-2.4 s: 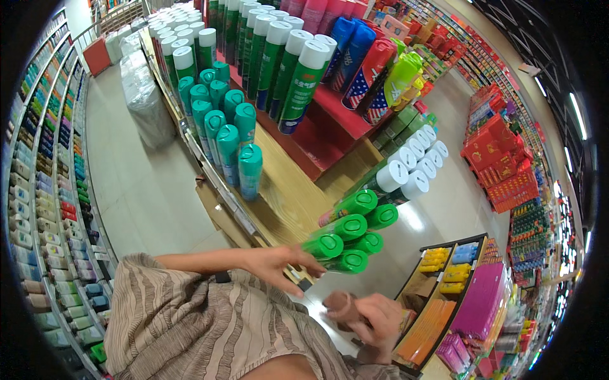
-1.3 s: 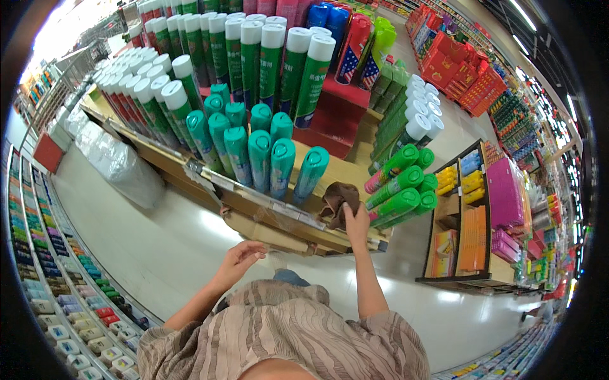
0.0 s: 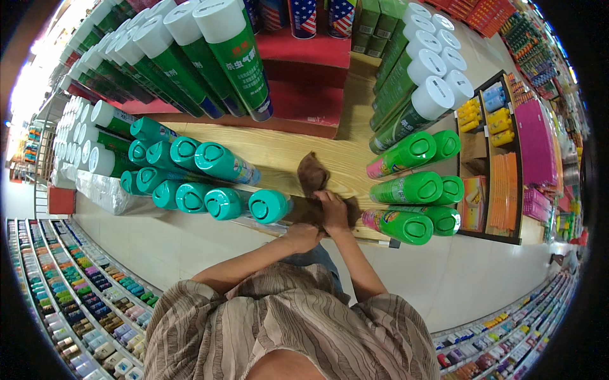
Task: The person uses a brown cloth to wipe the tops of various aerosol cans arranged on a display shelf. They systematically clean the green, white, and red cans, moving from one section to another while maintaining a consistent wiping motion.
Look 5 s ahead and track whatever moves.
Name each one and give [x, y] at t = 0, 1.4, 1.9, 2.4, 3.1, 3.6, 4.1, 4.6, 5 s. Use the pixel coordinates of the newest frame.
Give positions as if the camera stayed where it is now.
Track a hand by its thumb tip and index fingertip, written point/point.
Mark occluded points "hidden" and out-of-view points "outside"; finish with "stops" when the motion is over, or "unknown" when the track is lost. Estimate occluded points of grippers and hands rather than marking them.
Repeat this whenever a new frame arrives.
brown cloth: [316, 190] [267, 287] [245, 266] [315, 277] [289, 198] [294, 213] [273, 218] [236, 186] [234, 197]
teal aerosol can: [270, 206] [270, 206] [270, 206] [270, 206] [251, 217] [244, 219] stops
left hand: [323, 236]/[312, 239] [257, 271]/[269, 267] [194, 225]/[210, 220] [232, 250]/[234, 245] [220, 241]/[218, 237] [249, 226]/[246, 212] [236, 227]/[210, 183] [239, 215]/[215, 172] [238, 213]/[214, 171]
right hand: [321, 204]/[317, 193] [302, 264]/[304, 245] [271, 297]/[290, 266] [329, 270]/[342, 251] [267, 217]/[289, 201] [286, 214]/[290, 209] [269, 232]/[278, 214] [235, 199]/[243, 197] [233, 211]/[237, 206]

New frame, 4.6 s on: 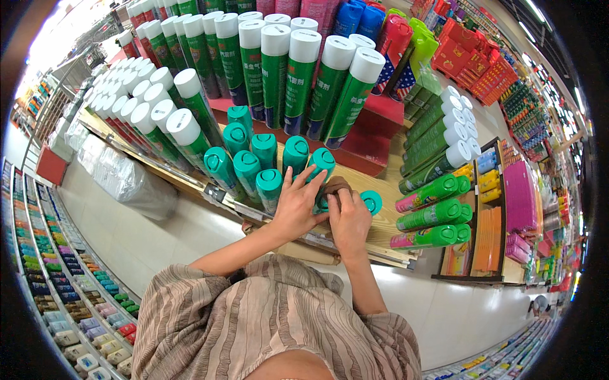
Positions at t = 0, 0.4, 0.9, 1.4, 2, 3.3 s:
brown cloth: [334, 188] [335, 195] [342, 207] [305, 187] [351, 242] [335, 231]
left hand: [326, 213]/[324, 171] [325, 212]/[325, 170] [303, 217]/[295, 172] [300, 208]/[298, 175] [306, 205]/[296, 176] [290, 201]/[305, 171]
right hand: [331, 198]/[338, 197] [331, 206]/[336, 203] [338, 205]/[344, 200] [303, 205]/[308, 196] [352, 238]/[358, 242] [332, 219]/[344, 190]

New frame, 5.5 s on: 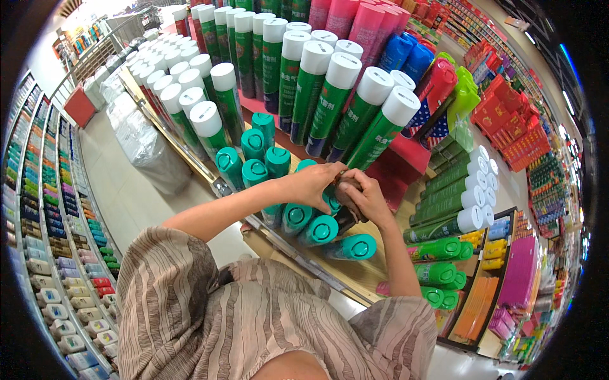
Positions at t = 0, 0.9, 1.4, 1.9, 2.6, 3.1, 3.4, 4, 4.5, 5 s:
brown cloth: [347, 201] [395, 243] [388, 264] [364, 253] [370, 263] [378, 272] [354, 284] [348, 278] [343, 279] [359, 279]
teal aerosol can: [350, 248] [350, 248] [350, 248] [339, 252] [353, 253] [361, 254] [361, 253] [358, 248] [351, 248] [339, 248]
left hand: [326, 212]/[348, 169] [329, 211]/[335, 188] [321, 209]/[341, 190] [331, 204]/[342, 188] [355, 253]/[386, 227] [355, 254]/[379, 231] [353, 256]/[376, 236] [348, 257]/[372, 234] [342, 260]/[365, 235] [276, 121]/[263, 99]
right hand: [339, 191]/[341, 180] [408, 217]/[408, 214] [412, 237]/[401, 244] [354, 248]/[371, 233] [378, 236]/[380, 230] [388, 247]/[395, 236] [350, 261]/[362, 250] [342, 259]/[353, 255] [335, 258]/[346, 254] [358, 259]/[372, 245]

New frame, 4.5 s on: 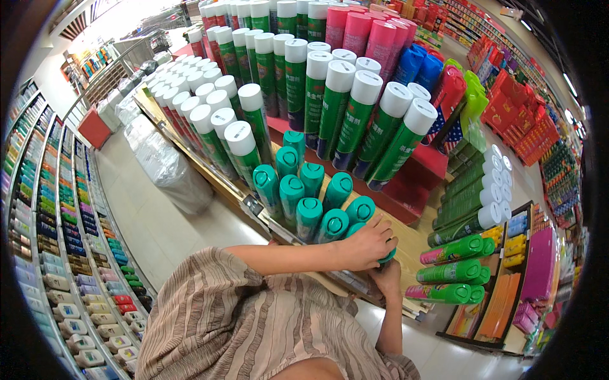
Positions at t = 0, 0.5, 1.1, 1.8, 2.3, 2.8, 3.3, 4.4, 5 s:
brown cloth: [375, 285] [389, 284] [382, 268] [384, 272] [385, 270] [390, 275] [408, 256] [409, 208] [405, 231]
teal aerosol can: [294, 142] [297, 147] [291, 145] [331, 149] [366, 166] [399, 202] [391, 219] [391, 225] [394, 219]
left hand: [376, 265]/[397, 240] [308, 139]/[294, 118] [299, 147]/[286, 130] [328, 150]/[330, 123] [369, 164]/[379, 136] [393, 201]/[415, 180] [386, 218]/[411, 200] [385, 221]/[419, 187] [393, 222]/[408, 193]
right hand: [367, 266]/[376, 261] [388, 265]/[400, 251] [375, 271]/[391, 257] [385, 267]/[394, 258] [388, 263]/[397, 256] [393, 269]/[407, 261] [417, 246]/[423, 242] [403, 209]/[413, 198] [418, 219]/[413, 213]

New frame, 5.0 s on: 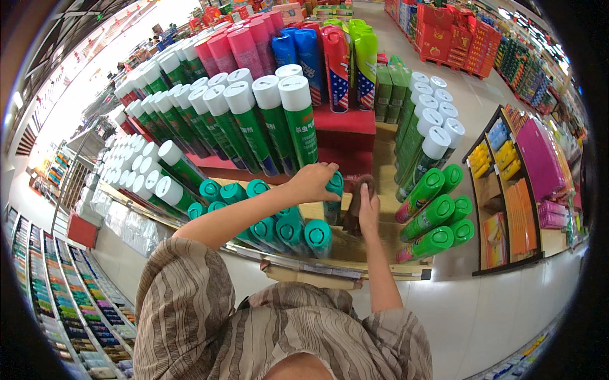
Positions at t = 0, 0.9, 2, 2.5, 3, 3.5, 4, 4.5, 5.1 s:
brown cloth: [357, 202] [355, 216] [358, 205] [371, 256] [290, 274] [226, 273] [202, 254] [179, 233] [183, 226]
teal aerosol can: [332, 197] [323, 206] [313, 205] stops
left hand: [334, 200]/[335, 166] [317, 208]/[334, 190] [278, 204]/[290, 192] [206, 237]/[199, 226] [222, 233]/[203, 210] [240, 294]/[247, 267] [192, 246]/[204, 248] [203, 236]/[204, 217] [211, 231]/[206, 202]
right hand: [362, 185]/[358, 181] [366, 199]/[355, 202] [375, 186]/[362, 183] [417, 229]/[383, 214] [307, 259]/[302, 256] [223, 281]/[224, 267] [222, 222]/[231, 203] [232, 223]/[241, 207] [232, 232]/[226, 209]

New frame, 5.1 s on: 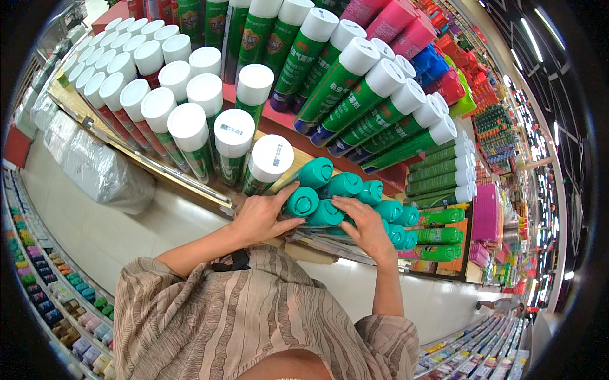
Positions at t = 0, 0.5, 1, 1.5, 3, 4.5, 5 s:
right hand: [337, 229]/[335, 202] [323, 226]/[337, 199] [337, 230]/[324, 202] [339, 188]/[320, 160] [342, 196]/[349, 174] [346, 235]/[365, 217] [353, 242]/[354, 209]

